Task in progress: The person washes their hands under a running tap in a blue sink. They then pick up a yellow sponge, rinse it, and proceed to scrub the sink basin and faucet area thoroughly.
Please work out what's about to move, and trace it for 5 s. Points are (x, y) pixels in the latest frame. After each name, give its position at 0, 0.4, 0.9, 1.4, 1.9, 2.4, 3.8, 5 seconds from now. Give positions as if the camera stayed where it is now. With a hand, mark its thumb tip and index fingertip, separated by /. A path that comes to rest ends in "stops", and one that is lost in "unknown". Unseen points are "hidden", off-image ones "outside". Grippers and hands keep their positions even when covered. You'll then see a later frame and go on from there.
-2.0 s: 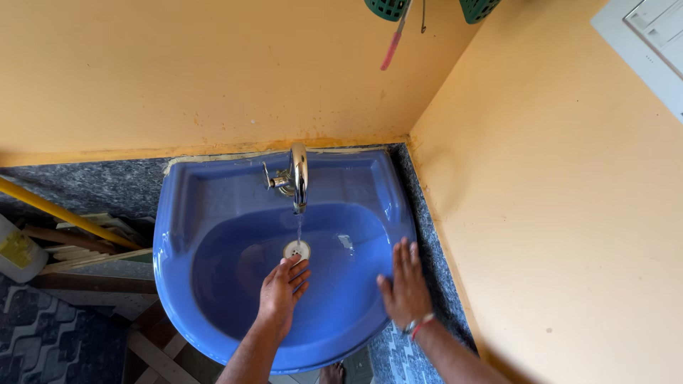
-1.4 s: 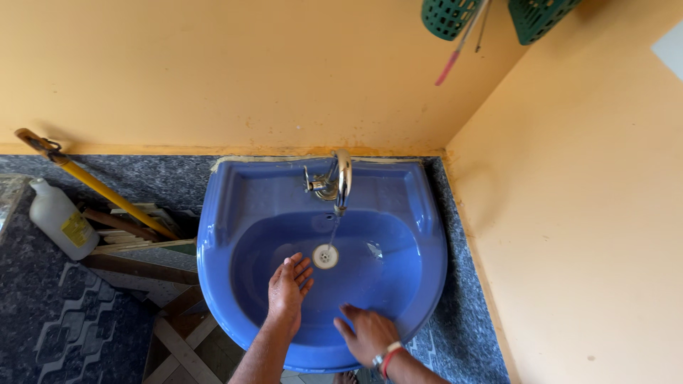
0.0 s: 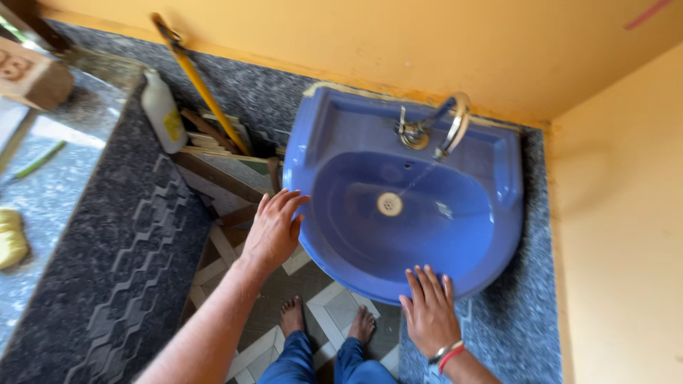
left hand: (300, 218)/(306, 195) (256, 211)/(250, 192) (300, 189)/(296, 174) (280, 174)/(283, 165) (307, 183)/(284, 160) (368, 261)/(365, 228) (385, 185)/(381, 183) (430, 176)/(415, 165)
right hand: (396, 293)/(410, 265) (277, 219)/(280, 185) (420, 285)/(409, 275) (413, 163)/(413, 168) (320, 164)/(314, 175) (390, 230)/(386, 232) (412, 195)/(405, 193) (422, 175)/(401, 174)

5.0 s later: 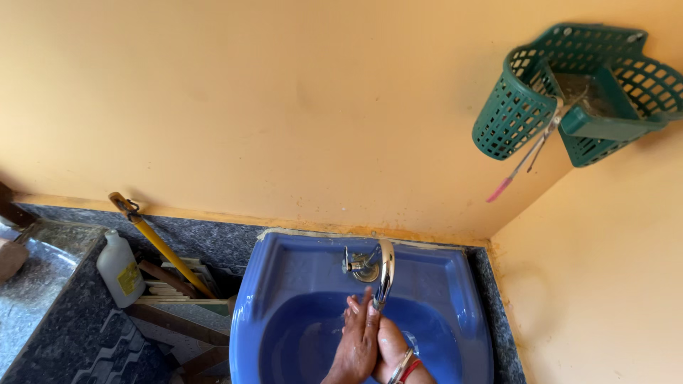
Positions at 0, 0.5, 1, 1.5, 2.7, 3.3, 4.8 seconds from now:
left hand: (372, 308)/(361, 292) (348, 255)/(345, 260) (348, 259)/(344, 262) (350, 262)/(344, 262) (348, 266)/(343, 266) (350, 269)/(345, 267) (339, 271)/(335, 266)
right hand: (368, 303)/(349, 303) (369, 300)/(369, 306) (357, 304)/(354, 310) (413, 252)/(403, 255) (356, 216)/(347, 226) (371, 306)/(366, 308) (368, 295)/(364, 300)

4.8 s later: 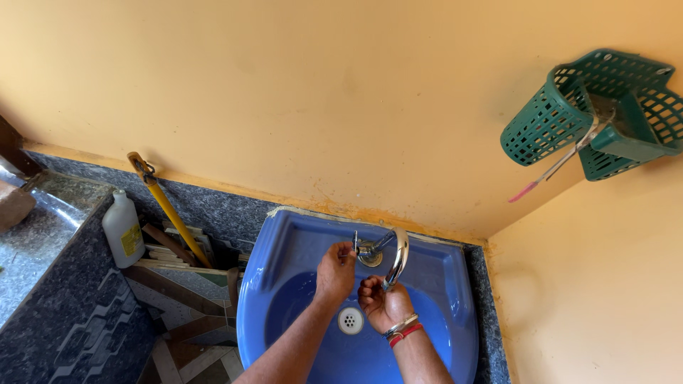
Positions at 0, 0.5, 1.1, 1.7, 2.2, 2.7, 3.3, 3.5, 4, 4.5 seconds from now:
left hand: (352, 252)/(348, 248) (360, 246)/(354, 245) (360, 245)/(353, 245) (361, 246)/(354, 245) (360, 237)/(360, 242) (357, 257)/(368, 248) (366, 232)/(356, 239) (360, 243)/(357, 254) (406, 251)/(413, 271) (288, 324)/(309, 307)
right hand: (376, 277)/(373, 281) (418, 276)/(416, 285) (403, 277)/(397, 272) (362, 282)/(358, 283) (385, 289)/(374, 286) (387, 271)/(382, 275) (387, 277)/(386, 281) (403, 292)/(401, 295) (446, 250)/(431, 256) (381, 271)/(380, 279)

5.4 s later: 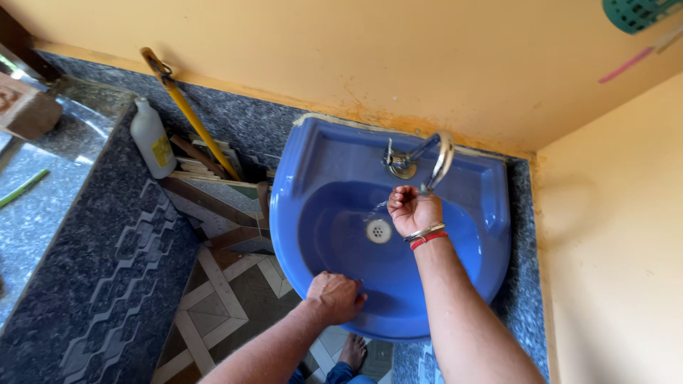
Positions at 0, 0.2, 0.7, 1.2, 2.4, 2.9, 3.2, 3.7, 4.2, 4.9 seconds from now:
left hand: (365, 295)/(352, 293) (383, 299)/(360, 305) (381, 291)/(391, 284) (366, 193)/(381, 203) (362, 177)/(389, 183) (373, 191)/(401, 186) (374, 194)/(404, 187) (375, 202)/(400, 200) (421, 168)/(435, 177) (369, 192)/(391, 181)
right hand: (412, 187)/(408, 190) (395, 236)/(393, 247) (410, 241)/(400, 247) (390, 196)/(388, 207) (396, 201)/(390, 204) (417, 208)/(403, 199) (416, 210)/(402, 201) (415, 223)/(402, 214) (450, 177)/(437, 175) (405, 203)/(392, 197)

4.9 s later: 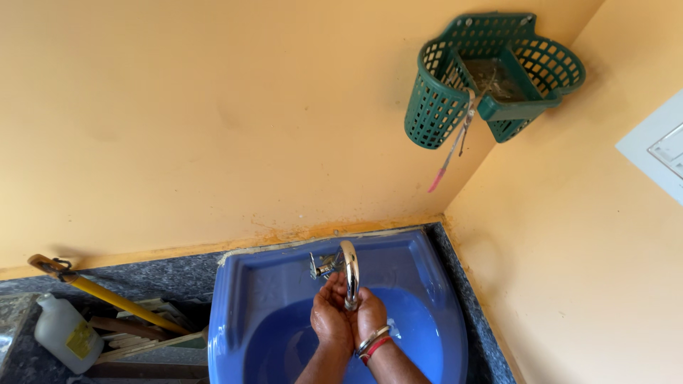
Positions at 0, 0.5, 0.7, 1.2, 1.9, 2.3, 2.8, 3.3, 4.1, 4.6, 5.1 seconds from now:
left hand: (319, 292)/(337, 272) (314, 291)/(340, 282) (313, 292)/(341, 284) (311, 289)/(340, 280) (309, 289)/(337, 281) (289, 290)/(305, 283) (306, 293)/(326, 285) (314, 284)/(340, 282) (354, 289)/(369, 283) (315, 280)/(339, 274) (409, 259)/(422, 260)
right hand: (356, 291)/(341, 290) (352, 293)/(343, 296) (354, 294)/(343, 298) (358, 292)/(345, 298) (357, 293)/(343, 299) (318, 288)/(308, 290) (349, 294)/(334, 295) (352, 293)/(344, 298) (387, 298)/(376, 296) (348, 289)/(344, 293) (431, 262)/(421, 259)

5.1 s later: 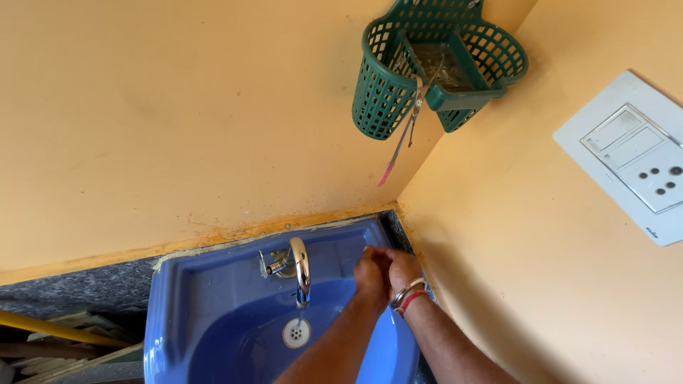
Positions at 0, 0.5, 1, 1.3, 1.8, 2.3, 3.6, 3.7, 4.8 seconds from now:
left hand: (368, 250)/(382, 249) (278, 294)/(300, 286) (347, 292)/(367, 289) (378, 313)/(391, 328) (284, 298)/(312, 293) (340, 305)/(358, 302) outside/(181, 379) outside/(182, 378) (158, 357)/(156, 334)
right hand: (390, 251)/(379, 249) (303, 294)/(294, 295) (366, 291)/(360, 293) (404, 309)/(398, 319) (311, 298)/(300, 304) (356, 307)/(353, 316) (259, 326)/(250, 337) (239, 331)/(229, 346) (239, 282)/(231, 288)

